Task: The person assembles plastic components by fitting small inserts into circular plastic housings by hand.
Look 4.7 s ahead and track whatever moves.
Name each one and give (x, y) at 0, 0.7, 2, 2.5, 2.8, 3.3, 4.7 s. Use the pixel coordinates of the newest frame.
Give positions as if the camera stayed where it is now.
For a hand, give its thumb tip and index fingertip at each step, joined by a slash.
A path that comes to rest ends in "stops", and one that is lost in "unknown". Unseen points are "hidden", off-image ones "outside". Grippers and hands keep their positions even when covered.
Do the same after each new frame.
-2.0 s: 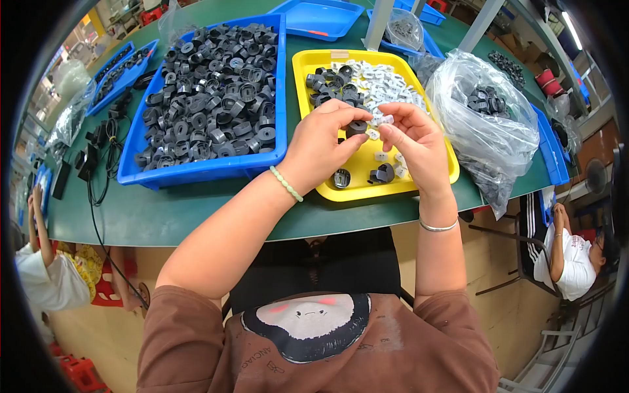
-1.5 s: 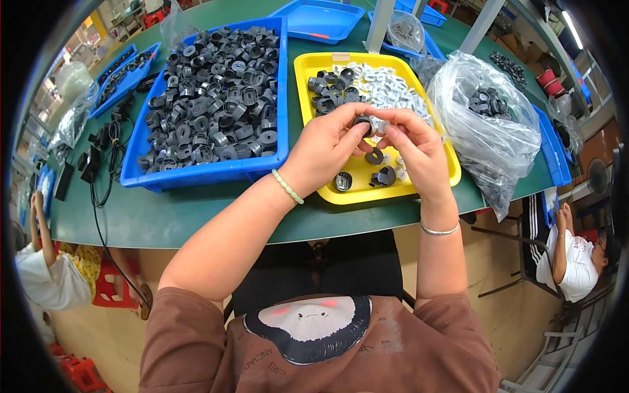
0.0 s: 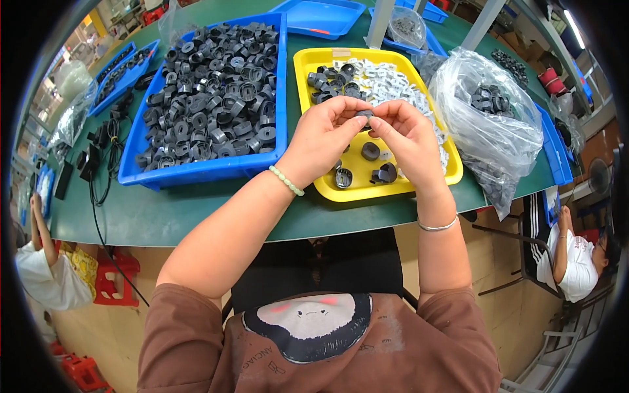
black round plastic housing: (364, 118) (362, 116) (362, 121) (371, 120) (372, 120) (376, 121) (384, 120)
right hand: (373, 121)/(375, 116) (377, 122)/(374, 116) (375, 124)/(372, 118) (378, 123)/(381, 116) (376, 124)/(379, 117) (380, 121)/(381, 114) (385, 130)/(393, 120)

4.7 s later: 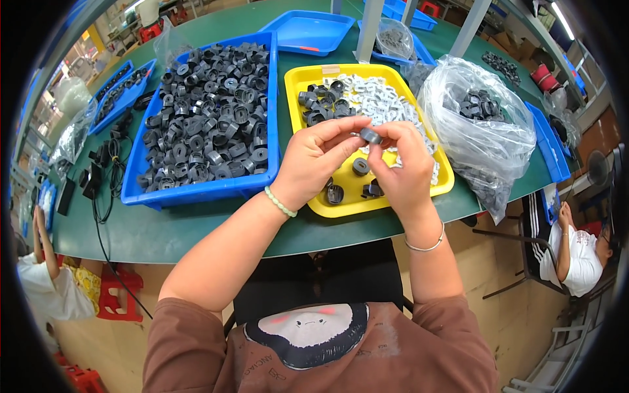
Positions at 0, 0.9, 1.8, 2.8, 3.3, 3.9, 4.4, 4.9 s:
black round plastic housing: (361, 167) (354, 152) (344, 120) (346, 122) (356, 129) (354, 134) (353, 134) (349, 137)
small white plastic insert: hidden hidden hidden (365, 119) (364, 127) (357, 133) hidden hidden
left hand: (354, 144)/(368, 126) (355, 162)/(357, 143) (340, 123)/(352, 111) (337, 119)/(355, 113) (356, 139)/(357, 116) (352, 144)/(357, 124) (354, 146)/(357, 124) (352, 140)/(357, 125)
right hand: (372, 144)/(378, 135) (383, 148)/(383, 139) (389, 140)/(387, 136) (374, 125)/(369, 117) (373, 131)/(367, 122) (366, 133)/(372, 128) (359, 133)/(374, 131) (366, 137)/(361, 132)

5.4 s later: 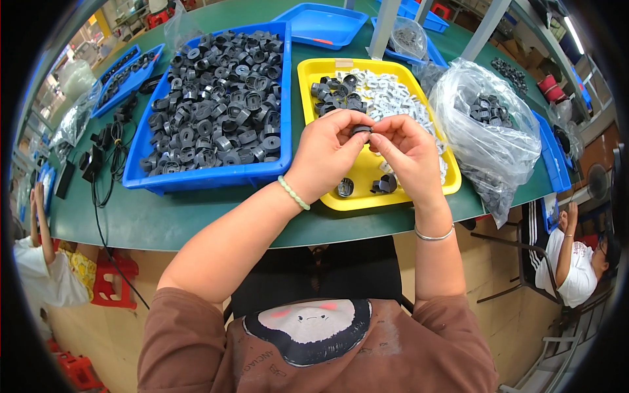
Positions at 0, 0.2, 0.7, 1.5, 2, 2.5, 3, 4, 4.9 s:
black round plastic housing: (361, 132) (362, 131) (363, 133) (366, 123) (369, 123) (374, 125) (368, 126) hidden hidden
black round plastic housing: (386, 184) (386, 184) (386, 184) (386, 184) (386, 184) (386, 184) (386, 184) (386, 184) (367, 137)
left hand: (367, 136)/(373, 127) (365, 134)/(372, 127) (363, 133)/(372, 123) (362, 132)/(369, 113) (354, 126)/(367, 116) (364, 130)/(378, 118) (368, 136)/(377, 119) (374, 171)/(381, 158) (370, 150)/(371, 126)
right hand: (375, 138)/(376, 131) (375, 138)/(377, 129) (372, 136)/(373, 129) (368, 127)/(371, 120) (368, 127)/(369, 121) (370, 128)/(368, 120) (376, 128)/(367, 117) (444, 116)/(443, 101) (377, 114)/(368, 104)

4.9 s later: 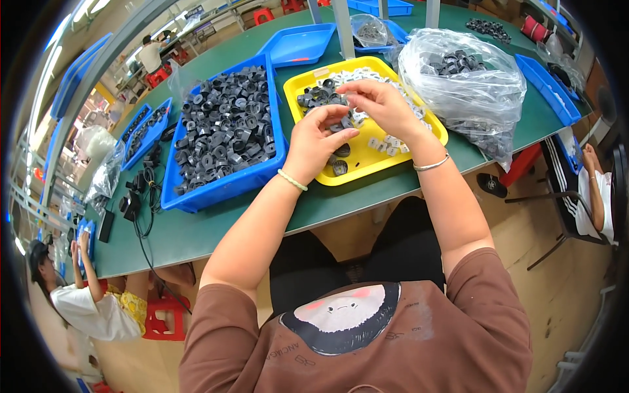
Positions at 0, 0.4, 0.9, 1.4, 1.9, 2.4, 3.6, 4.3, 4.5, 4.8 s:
black round plastic housing: (345, 123) (353, 121) (337, 110) (342, 106) (341, 112) (339, 114) (337, 115) (342, 109) (344, 108) (339, 111)
small white plastic insert: hidden (347, 98) (339, 107) (341, 103) (343, 112) (340, 113) hidden hidden hidden hidden
left hand: (353, 133)/(349, 114) (353, 130)/(352, 114) (327, 104)/(334, 104) (341, 111)/(343, 100) (345, 123)/(341, 103) (346, 120)/(340, 104) (341, 115)/(345, 109) (338, 114)/(342, 102) (339, 115)/(343, 102) (333, 111)/(344, 97)
right hand: (349, 102)/(340, 97) (352, 100)/(345, 95) (349, 106)/(344, 100) (350, 103)/(348, 98) (349, 107)/(349, 105) (345, 110)/(346, 108) (368, 115)/(362, 108) (349, 113)/(349, 110) (350, 114)/(352, 110) (343, 120)/(352, 107)

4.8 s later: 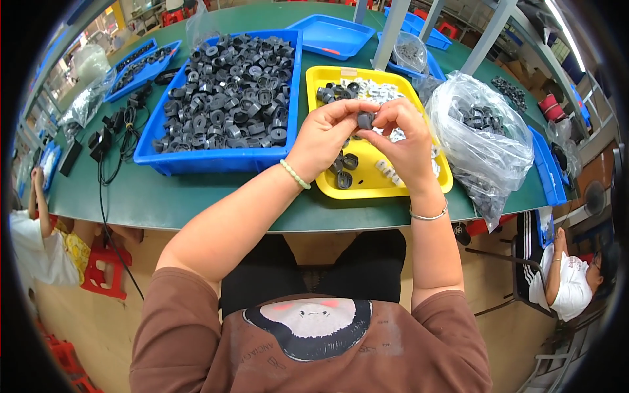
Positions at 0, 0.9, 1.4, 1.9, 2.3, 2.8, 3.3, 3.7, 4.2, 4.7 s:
black round plastic housing: hidden hidden hidden (358, 165) (365, 157) (374, 146) (346, 157) (351, 153) (345, 153) (351, 168)
small white plastic insert: hidden hidden hidden (381, 161) (391, 142) (400, 130) (361, 148) (354, 152) (346, 153) hidden
left hand: (358, 118)/(375, 109) (363, 120)/(371, 106) (356, 157)/(360, 141) (360, 173)/(363, 157) (371, 182)/(374, 165) (370, 157)/(380, 139) (345, 166)/(356, 145) (349, 165)/(354, 141) (345, 165)/(351, 140) (345, 177)/(352, 154)
right hand: (365, 131)/(381, 123) (374, 122)/(373, 115) (495, 110)/(502, 101) (388, 163)/(389, 155) (389, 149)/(394, 146) (403, 132)/(405, 127) (368, 153)/(369, 145) (359, 155)/(360, 152) (351, 155)/(354, 155) (355, 166)/(359, 157)

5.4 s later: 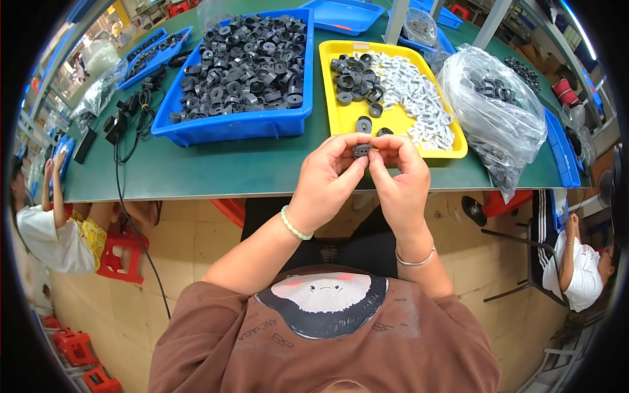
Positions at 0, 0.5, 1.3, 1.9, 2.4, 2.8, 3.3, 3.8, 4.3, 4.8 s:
black round plastic housing: (363, 151) (360, 165) (359, 158) hidden hidden hidden hidden hidden hidden hidden
black round plastic housing: (344, 97) (344, 97) (344, 97) (344, 97) (353, 99) (361, 100) (371, 107) (370, 109) (368, 107) (365, 103)
small white plastic insert: hidden hidden hidden hidden (406, 139) (389, 105) (386, 109) (374, 110) (371, 108) (366, 104)
left hand: (362, 156)/(367, 142) (348, 162)/(357, 154) (352, 164)/(362, 145) (370, 140)/(376, 118) (363, 132)/(371, 119) (364, 104)/(373, 93) (371, 114)/(375, 96) (369, 118)/(373, 99) (367, 117)/(371, 99) (366, 113)/(368, 94)
right hand: (372, 156)/(376, 146) (360, 174)/(379, 168) (366, 166)/(369, 152) (515, 88)/(519, 78) (410, 142)/(410, 135) (391, 115)/(392, 106) (388, 115)/(389, 105) (382, 113)/(381, 108) (379, 110)/(380, 108) (374, 108)/(376, 106)

